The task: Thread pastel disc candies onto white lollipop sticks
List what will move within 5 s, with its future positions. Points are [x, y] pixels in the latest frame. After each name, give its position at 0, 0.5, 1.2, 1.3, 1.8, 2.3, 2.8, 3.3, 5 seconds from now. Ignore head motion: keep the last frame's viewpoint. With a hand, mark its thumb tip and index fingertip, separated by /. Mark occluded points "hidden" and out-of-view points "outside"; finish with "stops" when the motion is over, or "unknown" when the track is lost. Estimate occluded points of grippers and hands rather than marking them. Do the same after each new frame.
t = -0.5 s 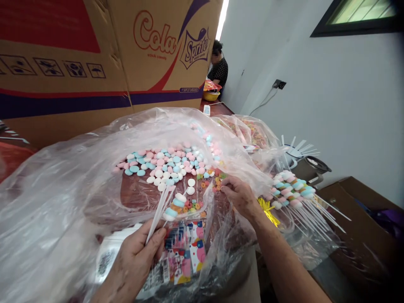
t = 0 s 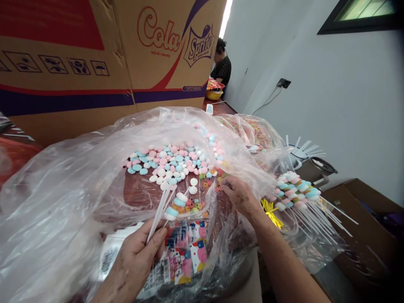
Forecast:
bunch of white lollipop sticks: [160, 211] [161, 211] [170, 212] [177, 214] [177, 213] [177, 215] [174, 211] [151, 205] hidden
lollipop stick with threaded candies: [177, 206] [178, 207] [182, 207] [188, 208] [188, 208] [188, 210] [184, 208] [170, 197] hidden
small red ring candy: hidden hidden [208, 185] [206, 186] [203, 189] [199, 194] [191, 198] [178, 184] hidden
white disc candy: [194, 182] [194, 182] [194, 182] [194, 182] [194, 182] [194, 182] [194, 182] [194, 182] [196, 196]
white disc candy: [193, 190] [193, 190] [193, 190] [193, 190] [193, 190] [193, 190] [193, 190] [193, 190] [195, 199]
left hand: [168, 228]/[168, 225] [169, 228]/[169, 226] [173, 226]/[176, 225] [176, 226]/[182, 226] [175, 224]/[181, 221] [176, 227]/[182, 224] [174, 225]/[180, 222] [160, 220]/[163, 223] unknown
right hand: [223, 187]/[221, 190] [214, 183]/[210, 188] [208, 186]/[207, 189] [206, 187]/[206, 186] [203, 193]/[202, 188] [205, 194]/[199, 192] [198, 206]/[192, 199] [205, 183]/[198, 177] [199, 196]/[196, 200]

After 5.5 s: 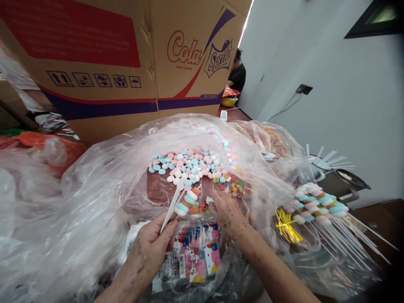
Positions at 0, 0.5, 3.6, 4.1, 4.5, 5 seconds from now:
bunch of white lollipop sticks: hidden hidden [172, 196] [176, 206] [175, 208] [176, 202]
lollipop stick with threaded candies: hidden hidden [324, 196] [330, 204] stops
white disc candy: [210, 199] [218, 191] hidden hidden hidden hidden
white disc candy: [208, 201] [214, 193] hidden hidden hidden hidden
right hand: [215, 203]/[209, 203] [215, 194]/[215, 193] [319, 193]/[317, 183] [236, 197]/[230, 200] [226, 204]/[224, 209] [232, 204]/[232, 209]

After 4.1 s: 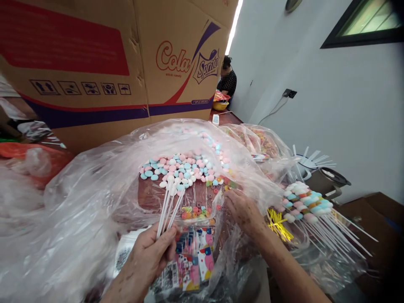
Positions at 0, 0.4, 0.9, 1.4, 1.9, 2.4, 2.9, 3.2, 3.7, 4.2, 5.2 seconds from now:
bunch of white lollipop sticks: [167, 212] [166, 215] [168, 209] [175, 206] [172, 206] [172, 206] [172, 208] [172, 209] [175, 209] [176, 211] [181, 210]
left hand: [182, 225]/[177, 240] [178, 228]/[180, 235] [180, 223]/[183, 230] [187, 215]/[187, 228] [181, 217]/[184, 231] [182, 218]/[184, 231] [183, 219]/[183, 234] [183, 219]/[184, 234] [185, 220]/[185, 234] [186, 222]/[185, 233] [188, 220]/[185, 248]
right hand: [228, 200]/[222, 203] [219, 207]/[217, 212] [225, 207]/[225, 212] [206, 206]/[198, 208] [210, 192]/[208, 196] [205, 216]/[202, 215] [232, 202]/[225, 200] [231, 195]/[224, 189] [233, 194]/[226, 184] [230, 195]/[225, 196] [188, 211]/[188, 219]

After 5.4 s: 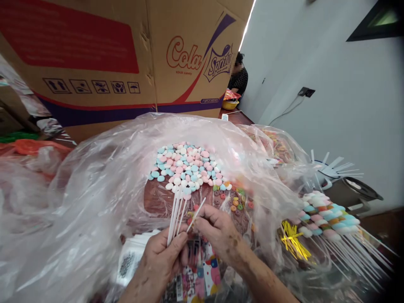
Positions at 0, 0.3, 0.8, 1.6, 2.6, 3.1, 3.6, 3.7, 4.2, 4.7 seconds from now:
bunch of white lollipop sticks: [175, 219] [164, 212] [164, 213] [163, 215] [171, 217] [169, 216] [166, 215] [165, 216] [167, 216] [177, 215]
lollipop stick with threaded candies: [196, 215] [184, 211] [181, 217] [180, 219] [189, 216] [188, 216] [184, 216] [183, 216] [186, 215] [188, 215]
left hand: [189, 229]/[190, 237] [178, 229]/[180, 230] [176, 228]/[179, 233] [176, 230]/[179, 234] [183, 231]/[183, 241] [181, 231]/[182, 241] [177, 231]/[179, 236] [176, 231]/[179, 237] [179, 230]/[181, 236] [179, 231]/[176, 251]
right hand: [197, 219]/[199, 228] [195, 198]/[185, 191] [212, 186]/[209, 186] [215, 195]/[211, 197] [210, 194]/[206, 194] [210, 198]/[206, 198] [200, 196]/[196, 198] [203, 194]/[198, 196] [202, 195]/[197, 197] [205, 191]/[204, 189]

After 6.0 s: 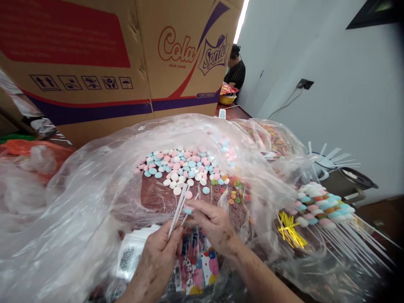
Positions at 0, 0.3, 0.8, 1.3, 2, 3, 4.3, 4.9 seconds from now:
bunch of white lollipop sticks: [179, 210] [173, 207] [172, 210] [177, 210] [184, 212] [171, 208] [167, 210] [172, 209]
lollipop stick with threaded candies: [187, 212] [183, 210] [183, 212] [187, 214] [191, 216] [182, 214] stops
blue disc candy: [187, 210] [182, 213] [181, 217] [185, 218] [190, 219] [181, 217] stops
pink disc candy: [189, 207] [184, 207] [183, 211] [187, 212] [192, 214] [183, 211] stops
blue disc candy: [206, 190] [206, 190] [206, 190] [206, 190] [206, 190] [206, 190] [197, 186] [199, 183]
left hand: [181, 226]/[181, 243] [181, 221]/[177, 245] [180, 224]/[176, 246] [182, 226]/[178, 247] [185, 226]/[190, 233] [177, 225]/[173, 248] [173, 227]/[168, 249] [175, 225]/[171, 246]
right hand: [191, 213]/[180, 205] [210, 197]/[202, 191] [225, 191]/[220, 195] [216, 191]/[214, 195] [214, 191]/[209, 190] [208, 189]/[205, 186] [206, 186]/[202, 186] [202, 186]/[201, 185]

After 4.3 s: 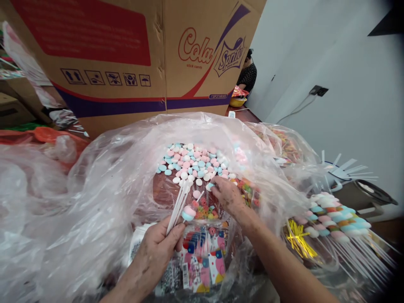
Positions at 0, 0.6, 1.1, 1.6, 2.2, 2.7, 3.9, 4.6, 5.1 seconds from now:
bunch of white lollipop sticks: [179, 207] [184, 207] [188, 207] [188, 206] [186, 207] [187, 207] [192, 213] [207, 218] [206, 222]
lollipop stick with threaded candies: [189, 213] [191, 212] [194, 213] [196, 211] [199, 208] [200, 211] [204, 215] [215, 221] [213, 230]
blue disc candy: [187, 216] [190, 215] [193, 216] [193, 215] [193, 217] [194, 220] [198, 224] [207, 229] [206, 236]
pink disc candy: [190, 211] [192, 210] [195, 211] [196, 210] [196, 212] [197, 215] [201, 219] [211, 225] [209, 233]
blue disc candy: [210, 186] [213, 183] [212, 188] [207, 193] [205, 200] [206, 202] [209, 211] [219, 217] [217, 228]
small orange ring candy: hidden hidden hidden hidden hidden hidden hidden [232, 206] [226, 221]
left hand: [184, 224]/[178, 245] [186, 222]/[181, 242] [189, 221]/[184, 241] [190, 221]/[192, 233] [192, 219]/[186, 241] [194, 224]/[187, 246] [196, 228]/[194, 240] [206, 233]/[211, 235] [205, 236]/[204, 254]
right hand: [214, 187]/[211, 186] [211, 186]/[210, 185] [213, 191]/[213, 187] [209, 197]/[202, 188] [223, 203]/[213, 192] [246, 204]/[242, 207] [240, 211]/[233, 213] [234, 206]/[236, 201] [225, 226]/[224, 219]

